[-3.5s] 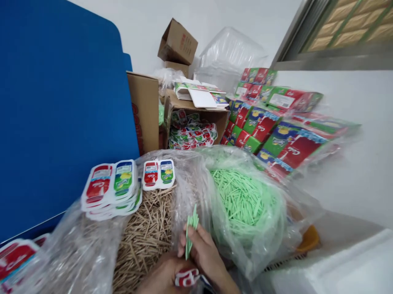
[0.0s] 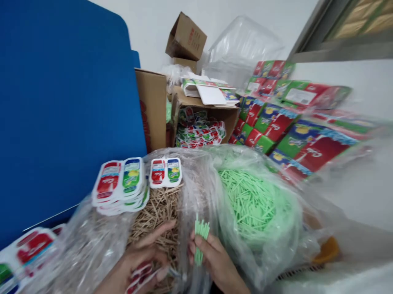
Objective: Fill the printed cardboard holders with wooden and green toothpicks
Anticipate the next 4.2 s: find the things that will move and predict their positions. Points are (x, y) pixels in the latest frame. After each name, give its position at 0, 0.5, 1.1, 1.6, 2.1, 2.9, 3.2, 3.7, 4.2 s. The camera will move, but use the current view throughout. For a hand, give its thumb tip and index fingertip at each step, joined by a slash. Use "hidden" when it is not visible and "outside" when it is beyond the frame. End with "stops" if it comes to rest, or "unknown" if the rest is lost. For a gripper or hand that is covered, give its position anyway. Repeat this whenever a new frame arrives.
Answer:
bunch of green toothpicks: (200, 240) (170, 248) (178, 245) (185, 248) (188, 249) (190, 238) (179, 230) (174, 234) hidden
printed cardboard toothpick holder: (142, 278) (155, 288) (127, 269) (142, 263) (145, 261) (155, 254) (164, 257) (156, 271) (149, 270)
left hand: (158, 271)/(160, 269) (159, 279)/(168, 276) (136, 263)/(130, 271) (151, 253)/(146, 263) (151, 250)/(146, 262) (158, 250)/(152, 266) (165, 258)/(163, 265) (165, 267)/(164, 260) (159, 263)/(156, 267)
right hand: (195, 236)/(189, 243) (165, 252)/(157, 256) (173, 245)/(168, 258) (179, 248)/(175, 260) (182, 249)/(177, 261) (185, 234)/(180, 238) (173, 223)/(166, 232) (169, 236)/(158, 241) (166, 255)/(157, 251)

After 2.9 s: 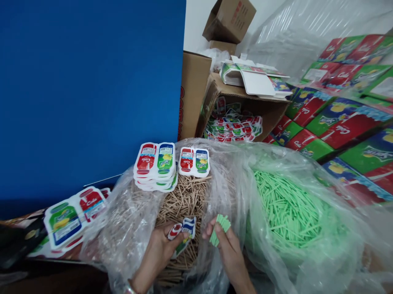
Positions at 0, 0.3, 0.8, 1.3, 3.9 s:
bunch of green toothpicks: (220, 229) (211, 219) (205, 221) hidden hidden
printed cardboard toothpick holder: (182, 234) (190, 238) (186, 249) (180, 246) (152, 160)
stack of printed cardboard holders: (156, 167) (156, 167) (156, 167) (156, 167) (149, 174)
left hand: (185, 230)/(179, 242) (190, 240)/(189, 245) (193, 248)/(192, 242) (187, 243)/(184, 245) (150, 155)/(152, 164)
right hand: (216, 225)/(208, 226) (206, 212)/(197, 217) (200, 222)/(189, 223) (197, 238)/(188, 233) (157, 156)/(159, 161)

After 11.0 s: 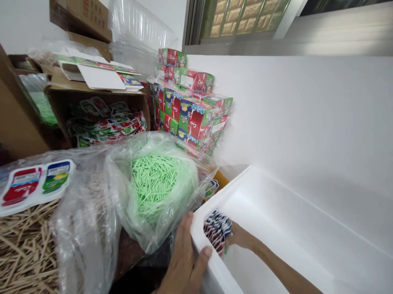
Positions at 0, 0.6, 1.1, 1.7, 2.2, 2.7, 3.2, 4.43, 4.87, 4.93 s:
printed cardboard toothpick holder: (38, 183) (38, 183) (38, 183) (38, 183) (38, 183) (38, 183) (37, 187) outside outside outside
left hand: (202, 243)/(190, 215) (202, 243)/(191, 215) (179, 236)/(172, 212) (41, 274)/(67, 259) outside outside (7, 188)/(5, 189) outside unknown
right hand: (223, 245)/(210, 219) (229, 251)/(214, 213) (241, 227)/(225, 207) (111, 159)/(120, 151) outside outside outside outside outside/(28, 286) (6, 274)/(42, 272)

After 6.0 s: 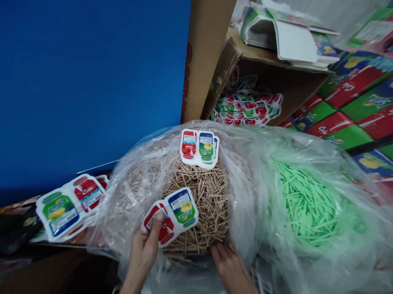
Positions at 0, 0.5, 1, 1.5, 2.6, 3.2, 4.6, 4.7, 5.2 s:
printed cardboard toothpick holder: (171, 216) (166, 217) (167, 221) (152, 219) (185, 231) (194, 250) (184, 215) (186, 217) (194, 237)
bunch of wooden toothpicks: hidden hidden hidden hidden hidden (210, 208) (217, 216) (219, 216) (218, 208)
left hand: (169, 214)/(170, 216) (160, 214)/(164, 217) (161, 216)/(165, 214) (145, 212)/(143, 205) (181, 217)/(191, 217) (185, 232)/(185, 247) (180, 200)/(182, 212) (182, 203)/(184, 213) (202, 223)/(197, 226)
right hand: (222, 254)/(212, 257) (196, 252)/(187, 241) (194, 249)/(188, 248) (197, 247)/(191, 243) (193, 214)/(192, 216) (205, 209)/(199, 216) (216, 218)/(208, 222) (216, 218)/(209, 222) (217, 203)/(207, 206)

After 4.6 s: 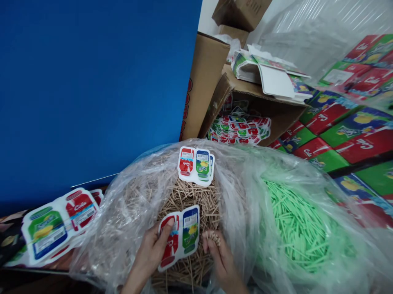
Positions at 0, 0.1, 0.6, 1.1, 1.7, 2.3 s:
printed cardboard toothpick holder: (179, 236) (181, 238) (188, 261) (193, 267) (190, 275) (192, 263)
bunch of wooden toothpicks: (212, 238) (213, 238) (212, 228) (210, 227) (199, 231) hidden
left hand: (175, 219)/(177, 232) (178, 223)/(178, 234) (197, 246)/(191, 248) (199, 249)/(193, 249) (200, 257)/(196, 258) (191, 244)/(198, 256)
right hand: (211, 239)/(203, 244) (211, 240)/(203, 244) (212, 223)/(202, 226) (210, 220)/(199, 225) (198, 222)/(188, 223) (202, 263)/(197, 230)

